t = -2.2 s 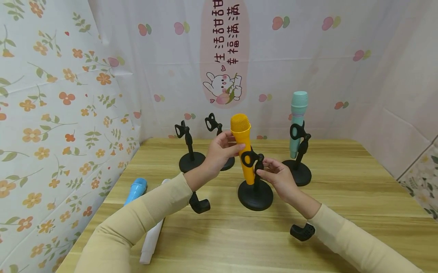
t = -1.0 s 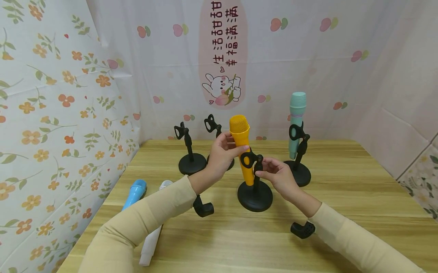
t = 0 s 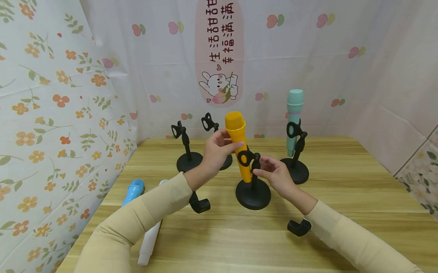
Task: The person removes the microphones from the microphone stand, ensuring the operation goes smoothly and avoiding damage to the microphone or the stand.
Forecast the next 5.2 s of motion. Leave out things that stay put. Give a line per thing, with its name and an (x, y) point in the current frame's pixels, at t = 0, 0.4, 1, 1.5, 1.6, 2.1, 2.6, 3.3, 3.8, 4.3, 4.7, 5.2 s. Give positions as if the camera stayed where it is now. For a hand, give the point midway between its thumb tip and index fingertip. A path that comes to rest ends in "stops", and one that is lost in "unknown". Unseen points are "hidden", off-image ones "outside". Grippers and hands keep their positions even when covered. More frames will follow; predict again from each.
yellow toy microphone: (241, 147) (240, 145) (239, 144) (238, 142) (238, 142) (236, 141) (236, 140) (233, 140) (220, 139) (220, 141) (219, 144) (219, 147)
left hand: (242, 137) (241, 136) (239, 134) (238, 132) (237, 131) (235, 130) (235, 129) (231, 129) (216, 126) (217, 128) (217, 130) (217, 132)

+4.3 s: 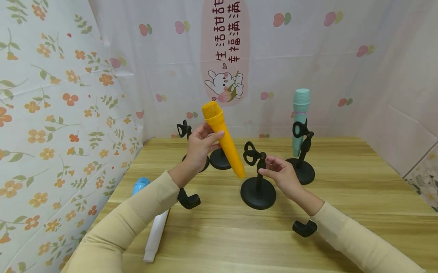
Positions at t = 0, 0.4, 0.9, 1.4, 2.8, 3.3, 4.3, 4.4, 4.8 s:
yellow toy microphone: (226, 140) (225, 143) (224, 146) (223, 153) (217, 180) (215, 187) (207, 200) (206, 201) (202, 206)
black microphone stand: (259, 180) (260, 180) (260, 179) (260, 174) (261, 160) (259, 155) (258, 148) (258, 148) (259, 144)
left hand: (223, 127) (223, 129) (223, 131) (222, 136) (220, 160) (216, 166) (209, 177) (209, 178) (205, 183)
right hand: (263, 165) (264, 165) (264, 164) (265, 159) (267, 144) (265, 139) (263, 131) stops

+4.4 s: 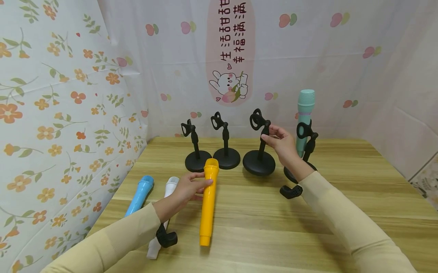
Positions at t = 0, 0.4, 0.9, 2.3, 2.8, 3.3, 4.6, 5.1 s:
yellow toy microphone: (209, 200) (205, 205) (201, 208) (198, 215) stops
left hand: (212, 177) (208, 182) (205, 186) (202, 194) stops
right hand: (267, 131) (267, 128) (266, 126) (261, 126) (259, 126) stops

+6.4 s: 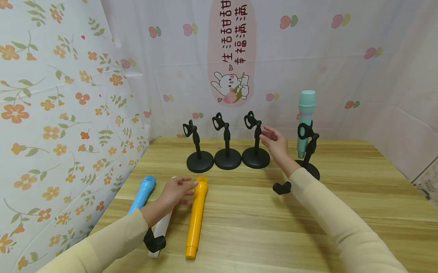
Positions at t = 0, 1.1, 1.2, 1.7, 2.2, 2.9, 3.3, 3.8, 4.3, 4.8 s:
left hand: (197, 181) (225, 166) (229, 164) (246, 155) (260, 146) (279, 132) (289, 125) (298, 117) (304, 114) (306, 111)
right hand: (265, 131) (270, 141) (271, 142) (278, 147) (289, 154) (316, 152) (319, 149) (316, 147) (314, 146) (312, 147)

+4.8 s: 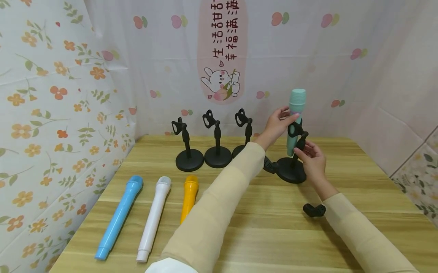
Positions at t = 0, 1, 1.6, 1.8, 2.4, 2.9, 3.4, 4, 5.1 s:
mint green toy microphone: (294, 122) (294, 122) (293, 121) (290, 121) (287, 125) (282, 132) (279, 137) (278, 143) (276, 147)
black microphone stand: (296, 155) (296, 155) (296, 156) (295, 156) (291, 160) (289, 166) (285, 172) (284, 179) (282, 184)
left hand: (297, 110) (299, 111) (297, 110) (295, 109) (290, 115) (286, 122) (282, 128) (281, 135) (279, 141)
right hand: (301, 145) (302, 144) (302, 143) (300, 143) (298, 148) (295, 154) (293, 161) (292, 168) (289, 172)

